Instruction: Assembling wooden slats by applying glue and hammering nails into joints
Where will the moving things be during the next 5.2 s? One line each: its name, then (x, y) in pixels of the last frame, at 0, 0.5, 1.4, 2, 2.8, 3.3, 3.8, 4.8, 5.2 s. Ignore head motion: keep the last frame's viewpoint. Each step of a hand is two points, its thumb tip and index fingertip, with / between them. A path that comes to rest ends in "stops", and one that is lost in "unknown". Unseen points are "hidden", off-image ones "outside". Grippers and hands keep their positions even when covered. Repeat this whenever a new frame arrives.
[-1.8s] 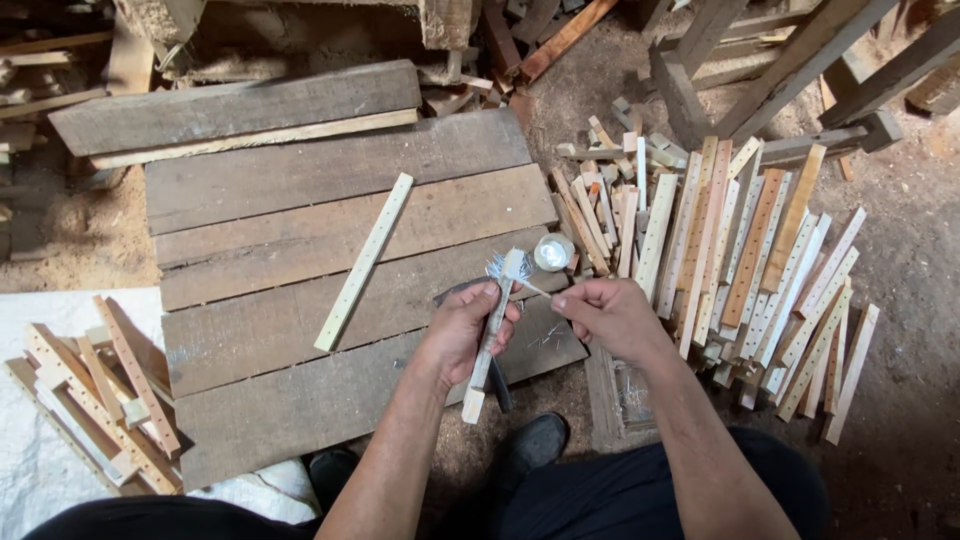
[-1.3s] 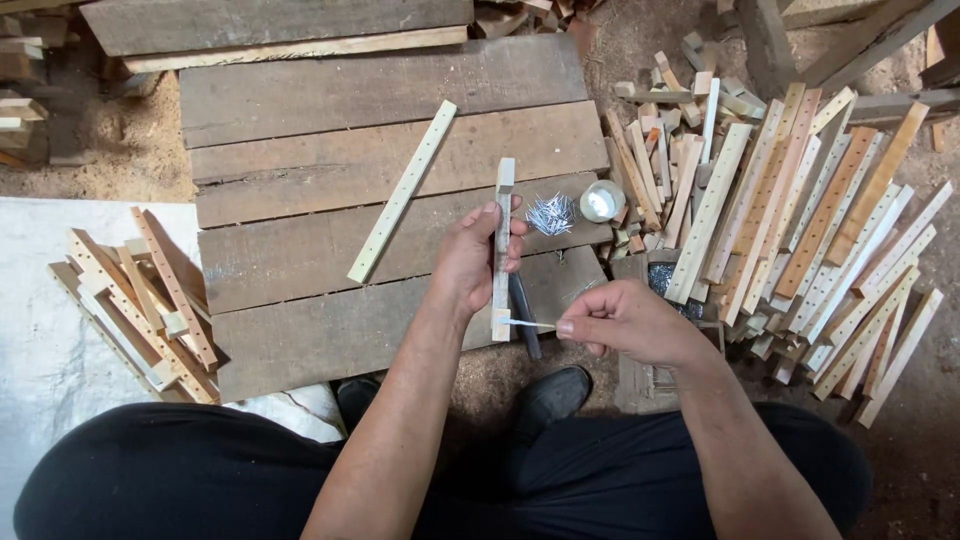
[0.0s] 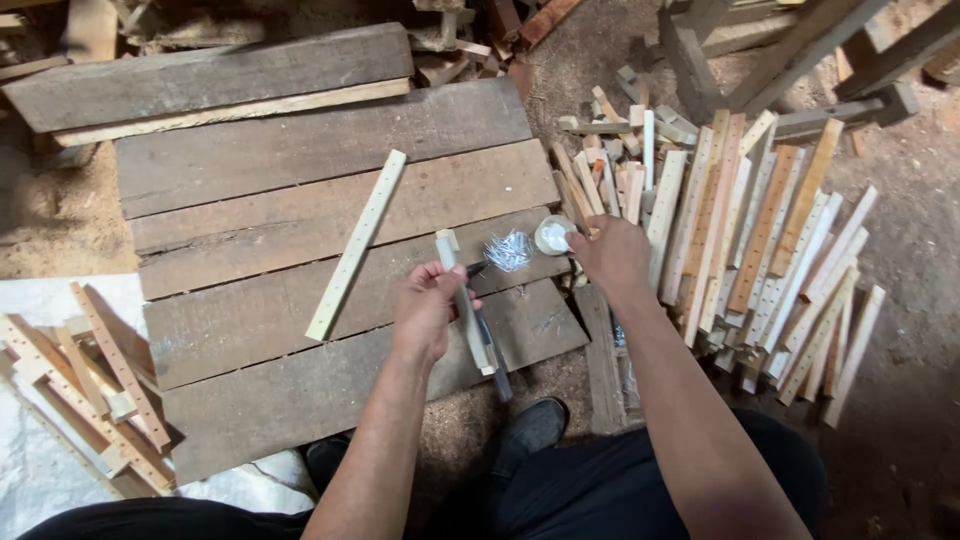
short gray slat with end blocks: (466, 303) (460, 273) (492, 262) (482, 269) (424, 253) (424, 250) (426, 244) stops
long pale slat with drilled holes: (355, 245) (355, 245) (471, 277) (463, 301) (388, 268) (394, 271) (390, 265) (399, 275) (400, 276)
left hand: (459, 269)/(454, 272) (415, 239)/(402, 243) (482, 259)/(479, 234) (492, 270)/(479, 239) (417, 235)/(405, 219) (409, 232)/(404, 218) (398, 230)/(393, 216) (414, 234)/(401, 228) (411, 228)/(399, 233)
right hand: (568, 243)/(583, 232) (456, 292)/(466, 282) (492, 306)/(501, 293) (481, 314)/(492, 304) (480, 367)/(489, 316) (508, 355)/(502, 317) (510, 343)/(504, 326) (507, 351)/(509, 320) (514, 340)/(513, 311)

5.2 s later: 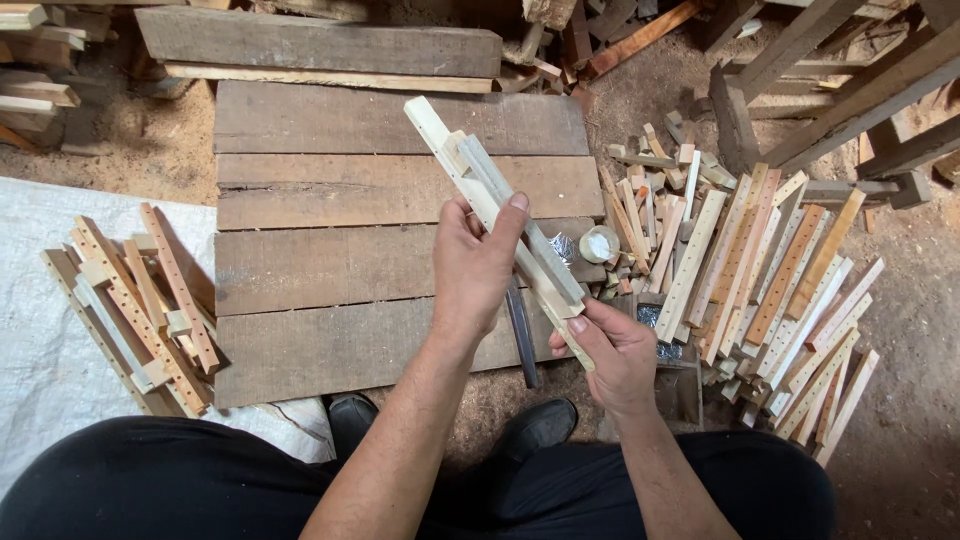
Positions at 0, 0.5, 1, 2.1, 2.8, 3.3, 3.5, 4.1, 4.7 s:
short gray slat with end blocks: (521, 222) (526, 224) (521, 226) (525, 227) (529, 229) (527, 226) (526, 226) (520, 227) (538, 251)
long pale slat with drilled holes: (502, 235) (508, 239) (504, 236) (506, 231) (512, 235) (509, 233) (509, 233) (518, 209) (527, 227)
left hand: (521, 196)/(497, 202) (523, 200)/(493, 204) (518, 203)/(493, 212) (525, 204)/(493, 206) (529, 207)/(496, 205) (528, 205)/(496, 205) (524, 204)/(495, 206) (518, 215)/(513, 176) (543, 241)/(527, 195)
right hand: (572, 321)/(574, 296) (579, 320)/(577, 294) (568, 317)/(573, 297) (569, 320)/(580, 299) (573, 319)/(585, 300) (574, 317)/(584, 298) (573, 315)/(583, 296) (573, 321)/(586, 298) (574, 327)/(580, 266)

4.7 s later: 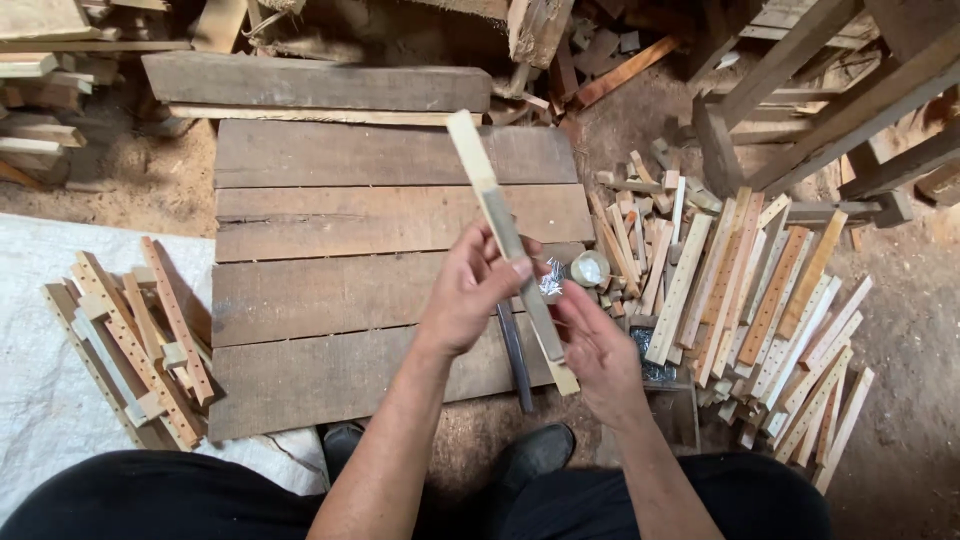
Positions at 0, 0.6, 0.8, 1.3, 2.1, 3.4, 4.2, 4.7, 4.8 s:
short gray slat with end blocks: (523, 274) (533, 315) (531, 316) (520, 303) hidden hidden hidden hidden hidden
long pale slat with drilled holes: (513, 252) (510, 309) (509, 310) (517, 300) (429, 301) (406, 323) stops
left hand: (528, 265)/(512, 222) (496, 255)/(500, 222) (494, 256)/(503, 230) (529, 275)/(525, 260) (437, 287)/(417, 278) (428, 296)/(430, 276) (511, 301)/(511, 282) (500, 297)/(500, 278) (498, 295)/(497, 276)
right hand: (561, 347)/(567, 288) (553, 367)/(510, 363) (552, 369)/(508, 367) (522, 353)/(518, 369) (462, 309)/(467, 314) (449, 271)/(453, 267) (544, 287)/(543, 287) (560, 282)/(558, 274) (559, 286)/(555, 280)

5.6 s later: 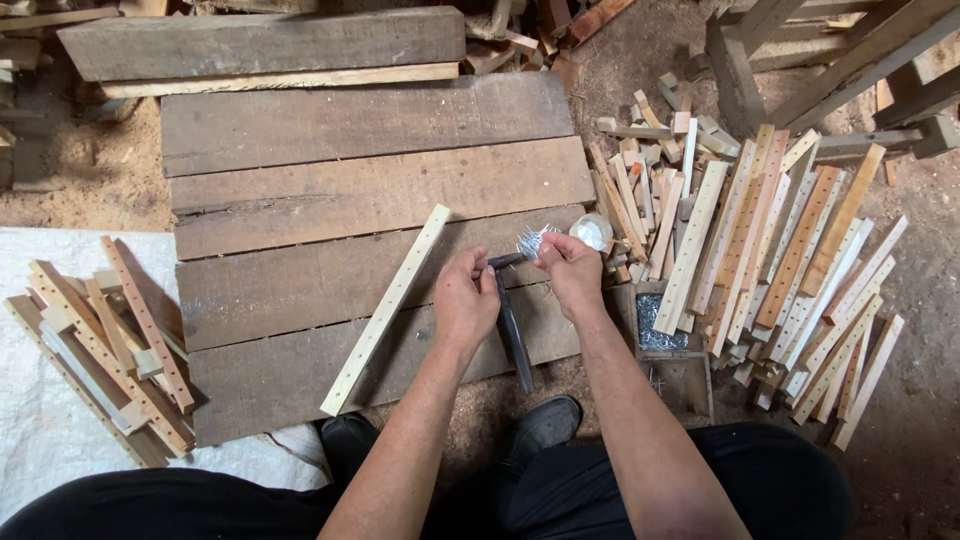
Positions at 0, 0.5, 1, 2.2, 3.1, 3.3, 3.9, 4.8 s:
dark hammer: (510, 322) (510, 322) (510, 322) (482, 322) (450, 288) (451, 285) (444, 283) (447, 273)
small metal nail: (542, 240) (491, 259) (465, 256) (412, 259) hidden hidden hidden hidden
left hand: (490, 269)/(486, 251) (489, 263)/(490, 253) (470, 260)/(470, 257) (411, 259)/(415, 256) (419, 268)/(423, 264) (420, 270)/(425, 263) (416, 265)/(420, 265) (434, 270)/(412, 257)
right hand: (545, 248)/(547, 238) (497, 241)/(498, 237) (467, 257)/(467, 239) (489, 296)/(500, 293) (464, 305)/(456, 267) (465, 303)/(460, 267) (454, 304)/(452, 266) (458, 290)/(452, 253)

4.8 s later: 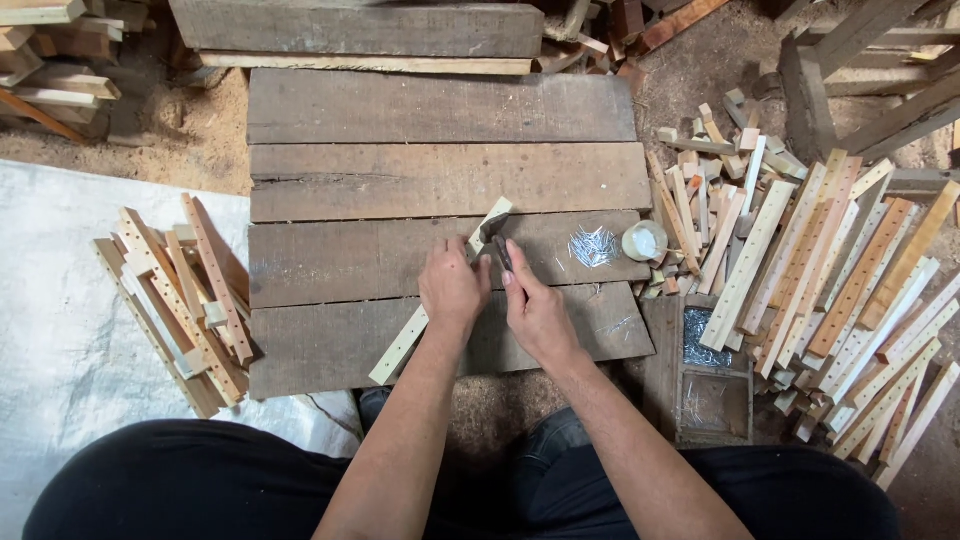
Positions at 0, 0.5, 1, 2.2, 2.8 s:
dark hammer: (506, 261) (508, 263) (496, 268) (502, 265) (538, 283)
right hand: (512, 280)/(510, 244) (510, 283)/(509, 248) (502, 288)/(498, 252) (507, 284)/(512, 252) (533, 279)/(549, 251)

